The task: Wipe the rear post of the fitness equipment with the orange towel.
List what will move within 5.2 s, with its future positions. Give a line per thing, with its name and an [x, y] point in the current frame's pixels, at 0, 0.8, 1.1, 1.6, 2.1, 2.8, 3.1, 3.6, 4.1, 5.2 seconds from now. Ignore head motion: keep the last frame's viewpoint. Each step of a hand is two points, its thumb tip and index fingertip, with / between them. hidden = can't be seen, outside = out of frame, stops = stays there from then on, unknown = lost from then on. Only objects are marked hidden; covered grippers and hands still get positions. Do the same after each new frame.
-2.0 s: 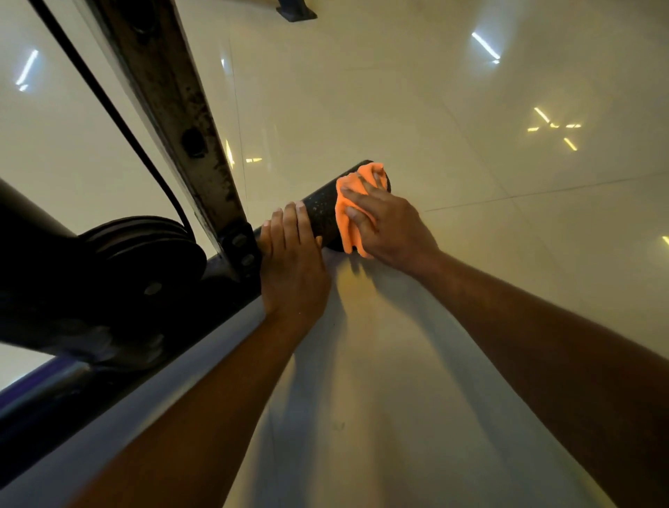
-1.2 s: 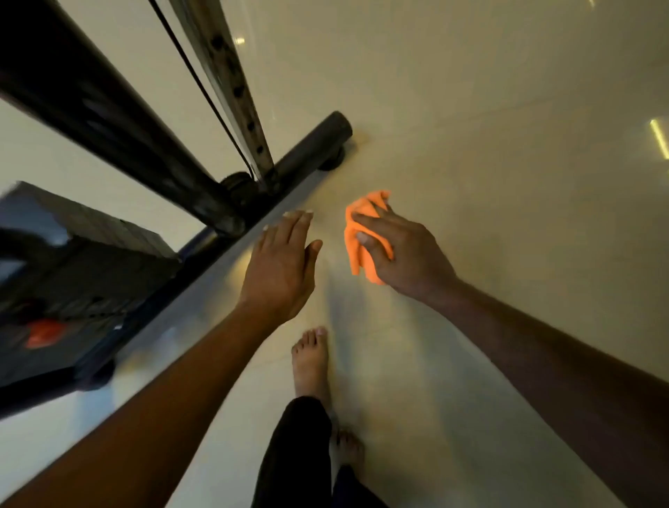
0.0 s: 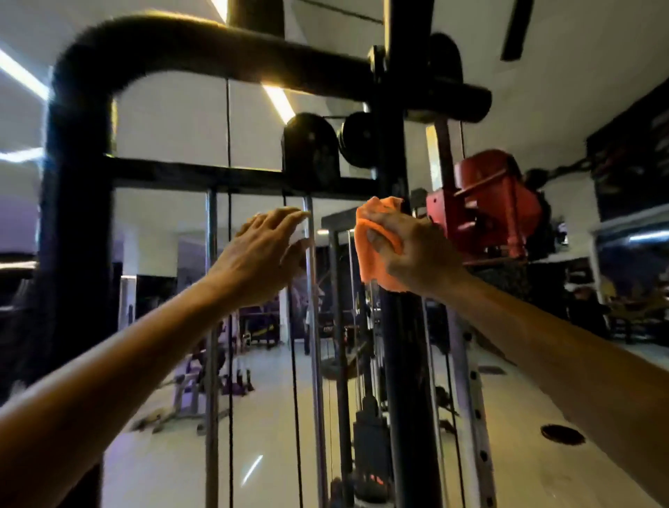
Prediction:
orange towel: [379, 239] [205, 177] [208, 182] [191, 182] [211, 183] [252, 182] [257, 188] [320, 182] [329, 179] [320, 151]
left hand: [303, 244]/[304, 212] [116, 180]/[120, 152] [100, 179]/[103, 149] [96, 176]/[100, 141] [107, 185]/[122, 156] [188, 189]/[200, 157] [207, 190]/[213, 156] [279, 188]/[283, 162] [291, 171]/[293, 138] [287, 166]/[288, 135]
right hand: [370, 233]/[365, 206] [159, 175]/[170, 152] [171, 171]/[189, 153] [147, 176]/[165, 151] [175, 174]/[194, 149] [232, 192]/[242, 155] [240, 193]/[245, 161] [296, 191]/[306, 156] [312, 190]/[313, 158] [301, 159]/[302, 135]

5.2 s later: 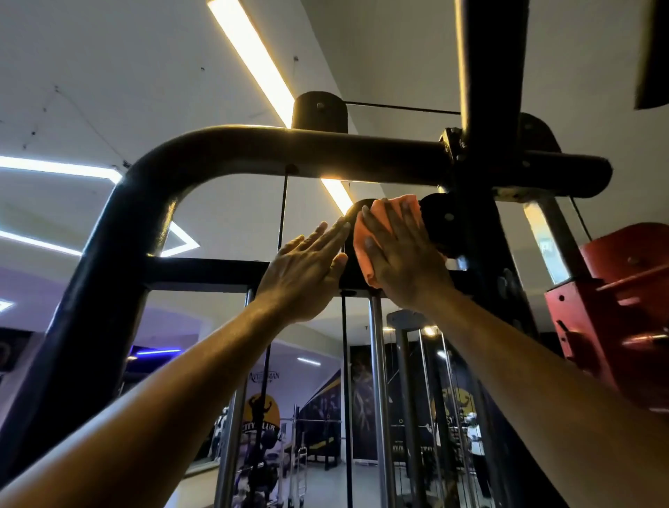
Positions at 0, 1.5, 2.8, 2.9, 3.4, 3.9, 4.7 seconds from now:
orange towel: [387, 235] [446, 298] [497, 262] [494, 245] [490, 246] [499, 274] [516, 329]
left hand: [345, 254]/[347, 218] [401, 288]/[414, 257] [464, 258]/[458, 227] [463, 259]/[458, 225] [466, 256]/[455, 219] [463, 267]/[460, 229] [458, 316]/[461, 308]
right hand: [364, 244]/[364, 218] [435, 316]/[432, 265] [484, 264]/[493, 228] [484, 243]/[501, 205] [475, 244]/[488, 208] [483, 277]/[494, 236] [503, 328]/[505, 284]

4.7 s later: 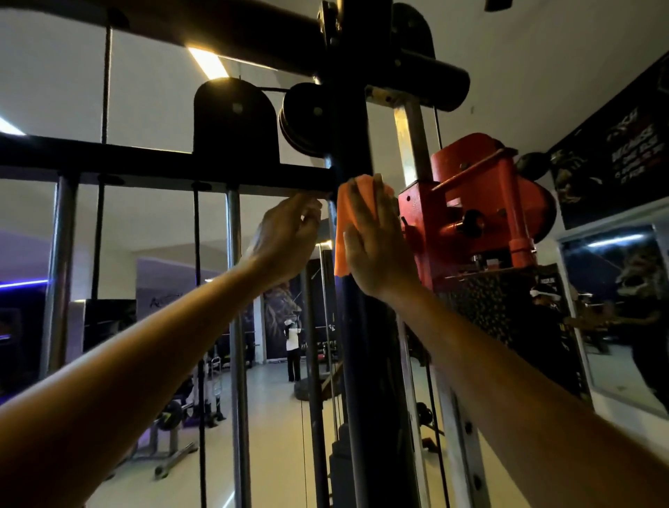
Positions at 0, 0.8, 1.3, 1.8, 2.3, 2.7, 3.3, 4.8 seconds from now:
orange towel: [362, 220] [372, 303] [371, 325] [378, 365] [377, 368] [376, 353] [383, 407] outside
left hand: [314, 209]/[320, 203] [341, 220]/[350, 228] [341, 239]/[342, 241] [344, 269]/[343, 260] [343, 278]/[341, 265] [346, 297]/[336, 279] [350, 357]/[344, 334] outside/[364, 493]
right hand: [350, 219]/[359, 180] [357, 309]/[369, 267] [360, 329]/[379, 286] [363, 372]/[380, 327] [369, 367]/[389, 321] [366, 352]/[386, 310] [371, 410]/[390, 363] outside

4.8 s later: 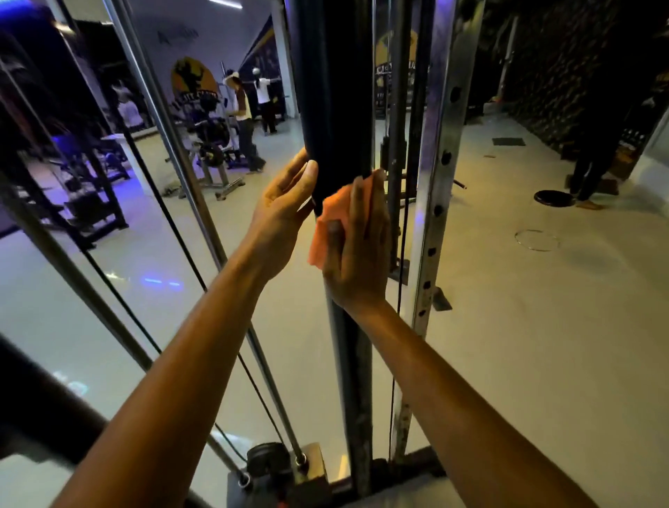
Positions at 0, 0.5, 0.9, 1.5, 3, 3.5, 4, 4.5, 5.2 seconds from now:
orange towel: [343, 217] [354, 290] [354, 297] [352, 314] [355, 333] [356, 365] [357, 392] [359, 407] [360, 433]
left hand: [317, 177]/[319, 156] [319, 227]/[320, 208] [322, 242]/[321, 223] [324, 256]/[325, 237] [332, 320]/[333, 309] [333, 349]/[341, 338] [339, 382]/[343, 359] [344, 397]/[337, 372] [346, 422]/[340, 397]
right hand: [329, 220]/[363, 182] [329, 300]/[361, 268] [332, 309]/[365, 279] [336, 323]/[366, 296] [335, 346]/[363, 322] [339, 364]/[365, 352] [349, 392]/[367, 373] [347, 407]/[369, 389] [349, 438]/[367, 424]

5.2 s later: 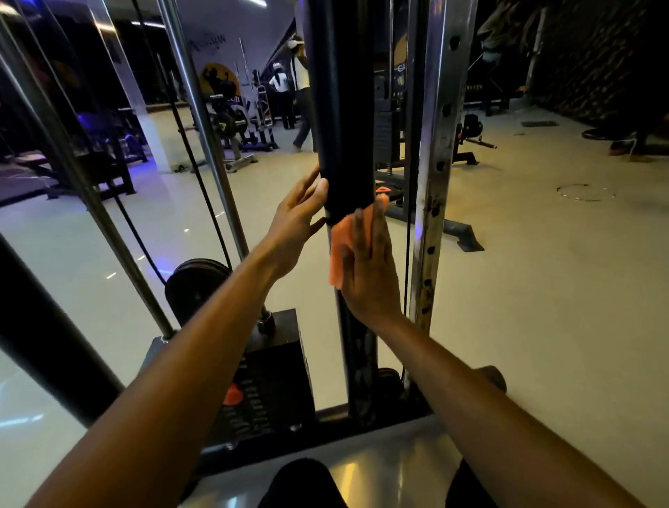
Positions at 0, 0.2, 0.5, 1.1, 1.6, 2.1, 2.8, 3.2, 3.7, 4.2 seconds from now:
orange towel: [353, 236] [354, 261] [358, 285] [360, 333] [361, 346] [361, 363] [361, 345] [367, 376] [370, 387] [372, 404]
left hand: [327, 189]/[321, 167] [332, 220]/[326, 199] [334, 235]/[327, 212] [336, 282]/[334, 262] [338, 294]/[337, 279] [340, 308]/[341, 295] [343, 322]/[344, 312] [345, 336]/[341, 321] [340, 357]/[347, 348] [342, 375]/[349, 365]
right hand: [335, 252]/[365, 210] [333, 272]/[367, 233] [336, 299]/[364, 267] [343, 339]/[371, 312] [342, 356]/[368, 331] [346, 377]/[371, 347] [343, 352]/[374, 328] [354, 401]/[373, 362] [351, 402]/[369, 381] [353, 412]/[378, 395]

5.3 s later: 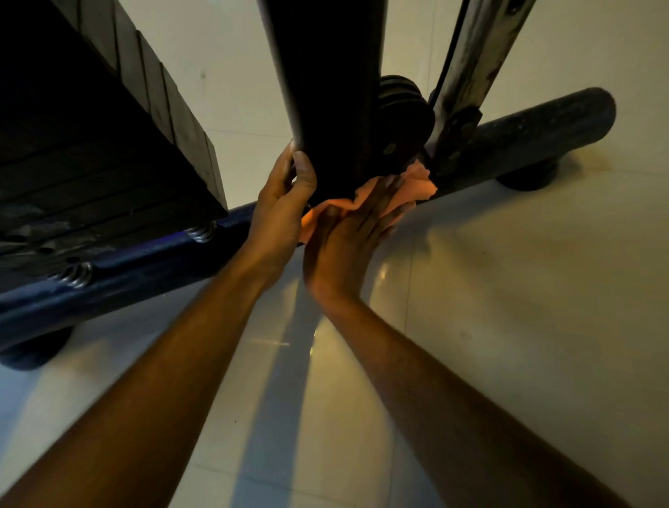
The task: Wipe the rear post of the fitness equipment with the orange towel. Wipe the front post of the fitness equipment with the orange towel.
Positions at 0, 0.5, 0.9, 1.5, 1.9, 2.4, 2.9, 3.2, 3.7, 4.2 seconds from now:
orange towel: [368, 202] [375, 212] [388, 210] [398, 207] [463, 244] hidden hidden hidden hidden hidden
left hand: [304, 155]/[318, 139] [304, 156]/[323, 146] [305, 156]/[324, 151] [321, 174]/[309, 147] [376, 237]/[336, 200] unknown
right hand: [323, 209]/[384, 188] [360, 213]/[400, 191] [370, 219]/[396, 193] [374, 217]/[389, 187] [440, 241]/[436, 216] unknown

